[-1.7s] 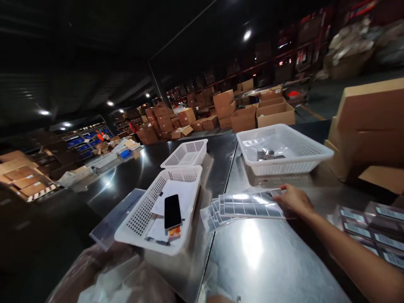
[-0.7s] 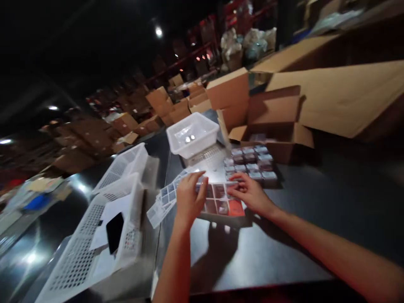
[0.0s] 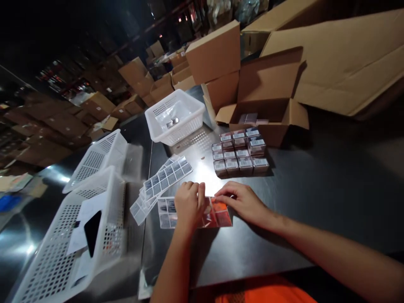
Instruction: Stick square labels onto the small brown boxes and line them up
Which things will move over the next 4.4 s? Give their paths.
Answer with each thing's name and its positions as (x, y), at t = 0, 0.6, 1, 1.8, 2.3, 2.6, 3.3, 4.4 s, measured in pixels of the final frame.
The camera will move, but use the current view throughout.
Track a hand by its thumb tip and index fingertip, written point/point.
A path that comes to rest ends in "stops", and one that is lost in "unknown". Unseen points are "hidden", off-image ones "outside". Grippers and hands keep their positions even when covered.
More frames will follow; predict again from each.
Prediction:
sheet of square labels: (194, 212) (192, 229) (193, 226) (187, 215) (194, 223) (191, 229) stops
small brown box: (257, 146) (257, 146) (257, 146) (257, 146) (226, 166) (208, 177) (210, 184) (222, 194)
square label: hidden hidden hidden (258, 134) (244, 151) (234, 162) (215, 184) (220, 189)
right hand: (216, 198)/(214, 200) (212, 203)/(215, 204) (215, 203)/(212, 201) (259, 142)/(263, 129) unknown

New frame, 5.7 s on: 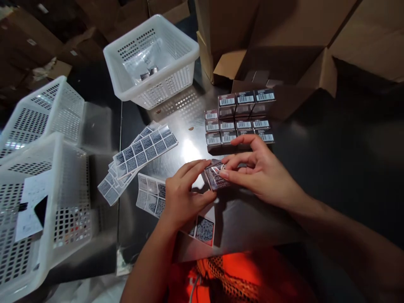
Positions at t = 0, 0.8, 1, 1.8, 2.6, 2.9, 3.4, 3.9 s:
sheet of square labels: (176, 210) (167, 207) (163, 209) (178, 216) stops
small brown box: (215, 176) (178, 154) (180, 154) (181, 150) (216, 178) stops
square label: (217, 176) (178, 153) (179, 154) hidden hidden hidden hidden hidden
square label: hidden (195, 208) (195, 205) (200, 203) (221, 183) stops
left hand: (210, 184)/(211, 163) (184, 161)/(167, 146) (183, 162)/(168, 147) (188, 162)/(174, 145) (216, 190)/(207, 164) (219, 190)/(208, 165) stops
right hand: (218, 173)/(232, 145) (198, 203)/(202, 181) (199, 201)/(190, 194) (232, 207)/(212, 220) (224, 175)/(231, 141) stops

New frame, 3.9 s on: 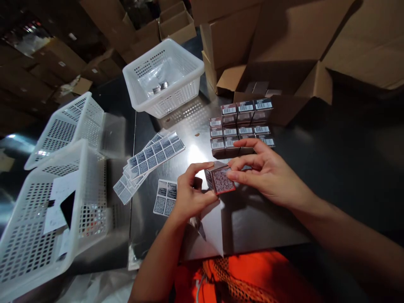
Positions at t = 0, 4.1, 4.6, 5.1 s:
sheet of square labels: (189, 215) (189, 215) (189, 215) (171, 190)
small brown box: (220, 179) hidden hidden (256, 77)

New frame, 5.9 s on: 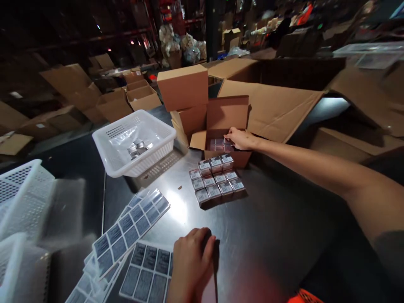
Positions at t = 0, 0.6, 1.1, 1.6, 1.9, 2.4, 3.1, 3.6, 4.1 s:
sheet of square labels: (169, 274) (199, 229) (200, 233) (202, 267) (200, 258) (209, 266) (222, 277) stops
small brown box: (205, 168) (205, 168) (205, 168) (205, 168) (205, 168) (205, 184) (204, 213) (212, 216) (215, 219)
square label: hidden hidden (206, 216) (216, 246) (218, 237) (204, 185) (204, 212) (217, 223) (218, 223)
left hand: (209, 235)/(212, 235) (195, 195)/(195, 183) (177, 196)/(185, 206) (192, 215)/(191, 231) (197, 214)/(195, 228) unknown
right hand: (223, 145)/(224, 141) (213, 225)/(207, 211) (211, 213)/(211, 208) (213, 236)/(203, 225) (214, 233)/(212, 227) (206, 197)/(196, 185) (218, 228)/(212, 219) (222, 218)/(215, 198) (222, 222)/(220, 192)

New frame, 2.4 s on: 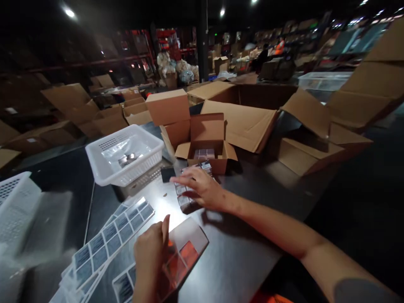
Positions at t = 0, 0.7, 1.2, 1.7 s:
sheet of square labels: (185, 264) (197, 275) stops
small brown box: (185, 188) (182, 214) (192, 219) (193, 220)
square label: (180, 187) (177, 208) (188, 217) (190, 219)
right hand: (182, 197)/(173, 186) (189, 223)/(181, 211) (192, 212)/(188, 197) (193, 216)/(194, 193)

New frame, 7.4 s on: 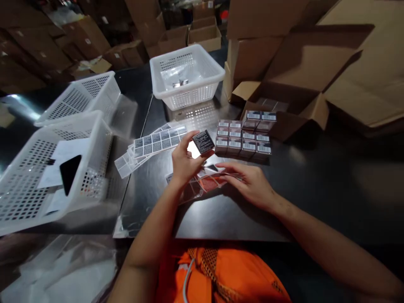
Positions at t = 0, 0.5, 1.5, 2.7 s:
sheet of square labels: (201, 183) (229, 202) stops
small brown box: (204, 142) (212, 148) (236, 168) (244, 181)
square label: (220, 179) (242, 169) (245, 166) (251, 182)
left hand: (212, 151)/(198, 133) (215, 160)/(207, 140) (228, 174)/(231, 153) (237, 187)/(238, 159)
right hand: (223, 174)/(215, 168) (252, 176)/(253, 177) (248, 161)/(262, 145) (251, 183)/(243, 154)

